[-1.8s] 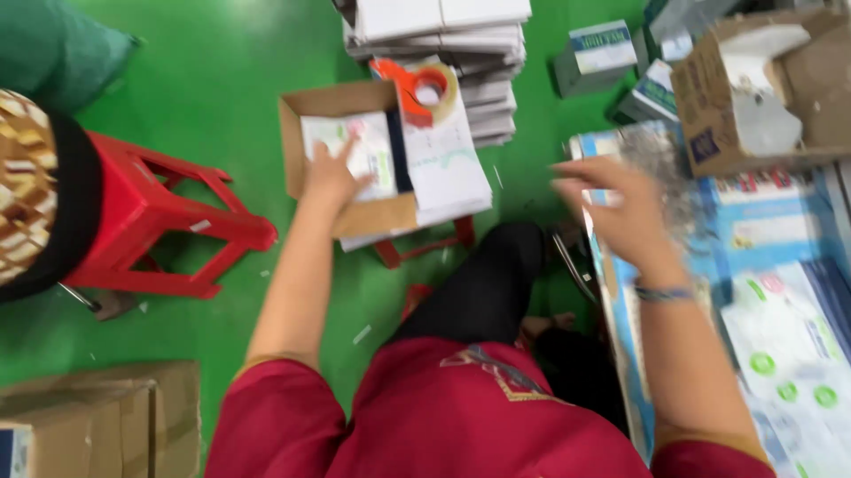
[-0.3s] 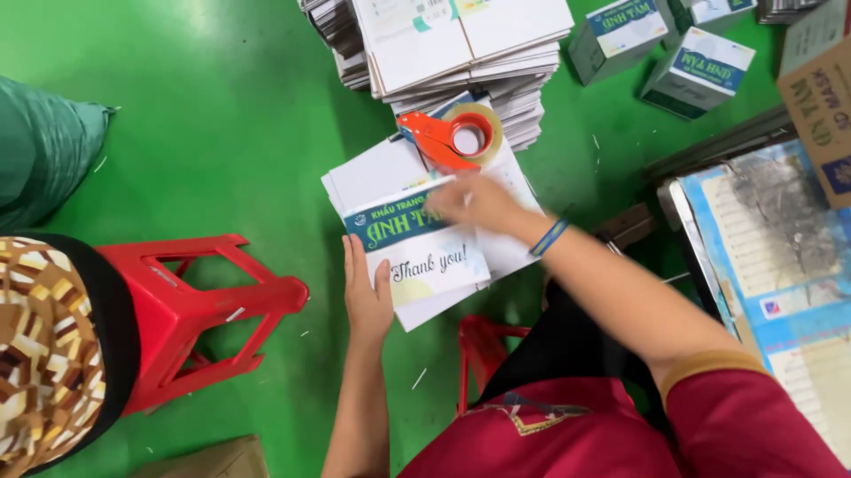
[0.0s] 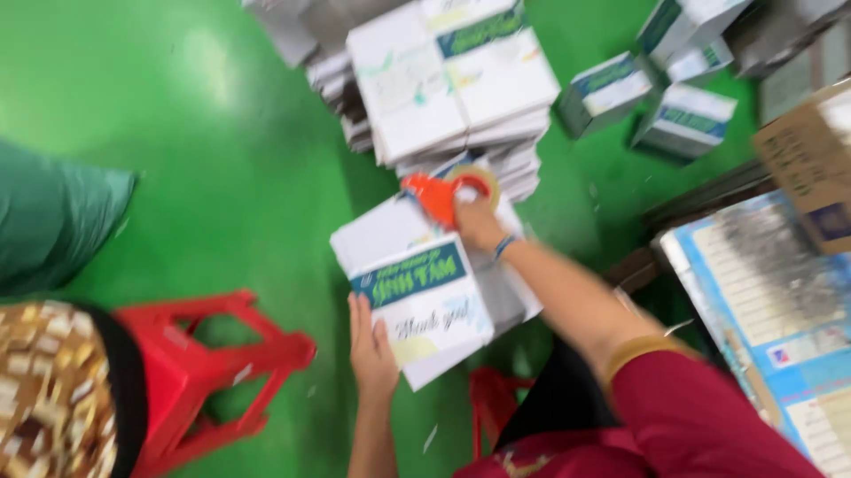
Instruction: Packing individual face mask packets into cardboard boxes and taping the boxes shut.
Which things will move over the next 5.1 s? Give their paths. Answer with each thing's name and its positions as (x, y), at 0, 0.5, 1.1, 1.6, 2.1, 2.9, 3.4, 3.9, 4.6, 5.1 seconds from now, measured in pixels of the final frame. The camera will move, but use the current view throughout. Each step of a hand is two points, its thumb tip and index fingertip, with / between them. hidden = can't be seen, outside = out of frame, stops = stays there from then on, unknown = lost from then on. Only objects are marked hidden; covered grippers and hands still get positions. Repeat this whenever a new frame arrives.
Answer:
white printed cardboard box: (420, 303) (448, 337) (411, 421) (411, 421) (411, 421) (436, 360) (445, 342) (454, 337) (454, 351) (609, 67)
orange tape dispenser: (449, 194) (535, 229) (474, 347) (473, 355) (449, 365) (497, 351) (570, 340) (483, 243) (478, 271) (478, 271)
left hand: (379, 323)/(363, 296) (399, 330)/(395, 304) (406, 319)/(426, 329) (367, 315)/(372, 317) (386, 299)/(388, 302) (390, 305)/(362, 278) (387, 314)/(366, 286) (409, 322)/(388, 291) (396, 351)/(416, 344) (492, 136)/(470, 121)
right hand: (448, 230)/(453, 208) (562, 216)/(546, 225) (489, 341)/(501, 338) (481, 344)/(503, 334) (453, 344)/(499, 340) (502, 331)/(547, 322) (561, 291)/(575, 313) (491, 252)/(499, 244) (501, 349)/(495, 327) (766, 81)/(726, 73)

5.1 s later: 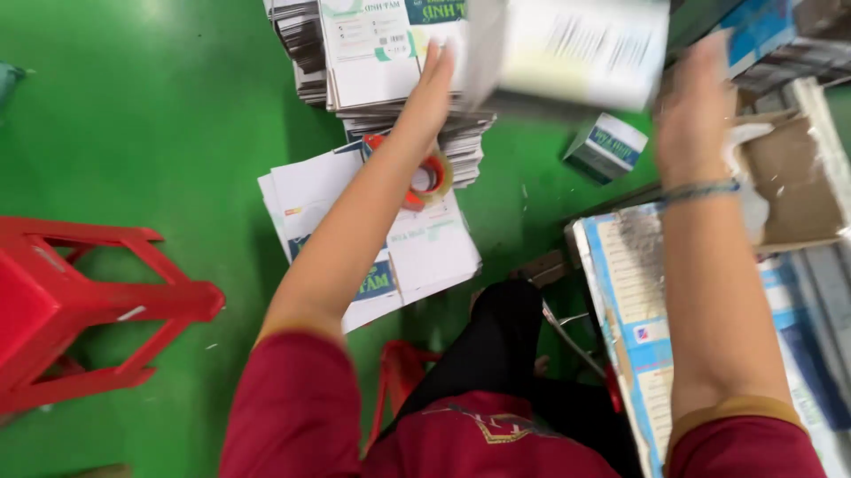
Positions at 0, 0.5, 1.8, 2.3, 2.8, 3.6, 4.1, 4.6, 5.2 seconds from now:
white printed cardboard box: (565, 53) (529, 10) hidden hidden hidden hidden hidden hidden hidden
orange tape dispenser: (419, 175) (419, 175) (419, 175) (419, 175) (419, 175) (419, 175) (413, 171) (411, 257) (389, 305)
white printed cardboard box: (396, 46) (421, 41) (340, 272) (343, 282) (345, 297) (345, 242) (351, 248) (276, 294) (192, 445)
left hand: (450, 66)/(436, 53) (424, 97)/(422, 86) (318, 394)/(317, 363) (372, 348)/(384, 266) (280, 306)/(241, 235) (300, 261)/(272, 219) (292, 268)/(277, 239) (296, 266)/(276, 232) (329, 246)/(355, 262)
right hand: (668, 81)/(645, 72) (661, 266)/(650, 251) (417, 209)/(414, 195) (408, 219)/(403, 200) (360, 280)/(359, 234) (336, 271)/(326, 215) (392, 209)/(415, 191) (443, 249)/(443, 242) (417, 297)/(416, 279)

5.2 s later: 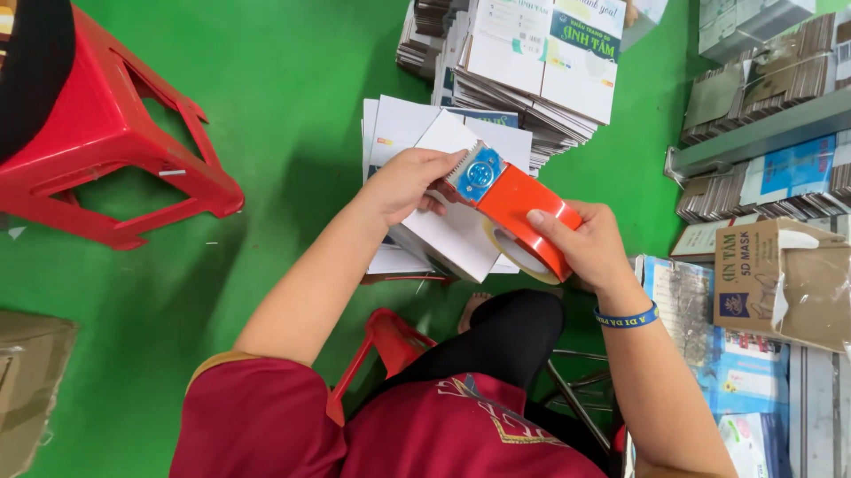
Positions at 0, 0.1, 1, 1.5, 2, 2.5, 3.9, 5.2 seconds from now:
orange tape dispenser: (519, 212) (515, 209) (497, 216) (505, 213) (498, 208) (486, 206) (497, 144) (490, 116)
white printed cardboard box: (445, 219) (445, 219) (445, 219) (445, 219) (445, 219) (483, 188) (494, 197) (485, 181)
left hand: (458, 155)/(467, 181) (453, 154)/(466, 174) (399, 134)/(395, 157) (425, 120)/(413, 138) (418, 125)/(405, 138) (433, 138)/(428, 97) (435, 176)/(443, 139) (428, 176)/(429, 135)
right hand: (538, 217)/(529, 208) (536, 214)/(527, 209) (508, 209)/(517, 218) (524, 214)/(523, 225) (515, 180)/(525, 200) (506, 175)/(528, 215) (544, 154)/(547, 139) (536, 182)/(539, 155)

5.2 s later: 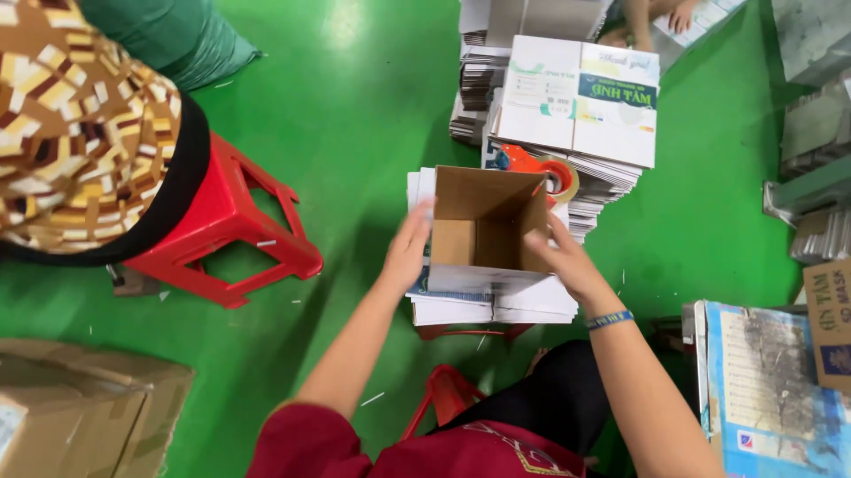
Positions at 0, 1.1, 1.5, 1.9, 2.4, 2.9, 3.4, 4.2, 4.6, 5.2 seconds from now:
white printed cardboard box: (487, 228) (490, 261) stops
left hand: (434, 228)/(433, 193) (420, 280)/(402, 261) (758, 426)/(779, 415) outside outside outside outside (693, 415)/(691, 407) outside outside
right hand: (545, 225)/(549, 200) (715, 445)/(703, 408) outside outside outside outside outside outside outside outside

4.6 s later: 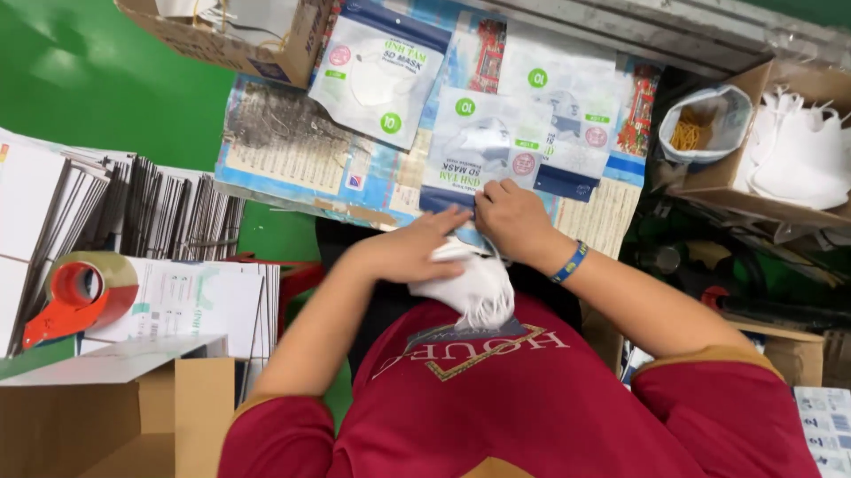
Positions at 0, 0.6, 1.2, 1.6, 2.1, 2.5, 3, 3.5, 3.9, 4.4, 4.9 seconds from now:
stack of white face masks: (468, 283) (462, 290) (412, 236) (455, 274) hidden hidden hidden hidden hidden hidden hidden
white and blue mask packet: (481, 153) (479, 144) (482, 186) (508, 239) (495, 305) (481, 289) (416, 162) (366, 56) (379, 47) stops
left hand: (461, 277)/(474, 227) (438, 259)/(448, 232) (433, 216)/(433, 198) (475, 274)/(491, 267) (489, 322)/(494, 309) (462, 288)/(444, 250) (392, 108)/(380, 85) (398, 100)/(386, 54) outside outside outside
right hand: (481, 216)/(480, 204) (486, 168)/(467, 163) (451, 232)/(444, 189) (508, 258)/(524, 204) (479, 305)/(465, 258) (481, 265)/(483, 264) (473, 88)/(490, 117) outside outside outside outside

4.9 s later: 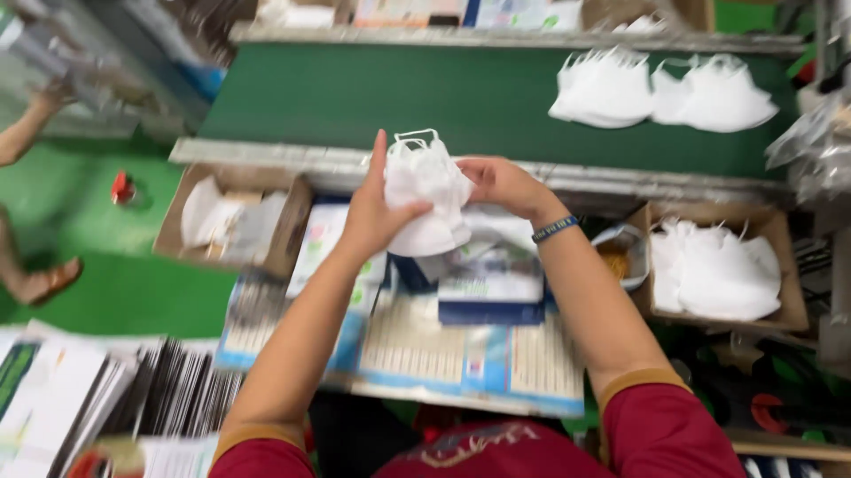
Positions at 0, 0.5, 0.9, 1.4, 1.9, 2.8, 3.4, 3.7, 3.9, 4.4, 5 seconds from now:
stack of white face masks: (425, 197) (398, 367) (389, 384) (396, 386) (371, 470) (410, 409) (373, 396) (387, 422) hidden hidden hidden
white and blue mask packet: (485, 266) (485, 266) (485, 266) (485, 266) (438, 270) (416, 310) (420, 340) (426, 374) (418, 400) (439, 444) (380, 422)
left hand: (430, 209)/(376, 135) (395, 362)/(385, 327) (385, 359)/(379, 334) (385, 389)/(384, 355) (365, 453)/(376, 400) (393, 398)/(404, 378) (390, 390)/(397, 362) (404, 409)/(417, 390) (419, 403)/(433, 390) (397, 469)/(395, 443) (342, 379)/(342, 371)
right hand: (476, 188)/(448, 175) (415, 368)/(410, 339) (405, 381)/(396, 344) (412, 402)/(397, 369) (434, 326)/(432, 319) (418, 325)/(402, 322) (400, 393)/(383, 358) (402, 436)/(381, 399) (392, 472)/(367, 440) (428, 437)/(423, 426) (398, 359)/(394, 345)

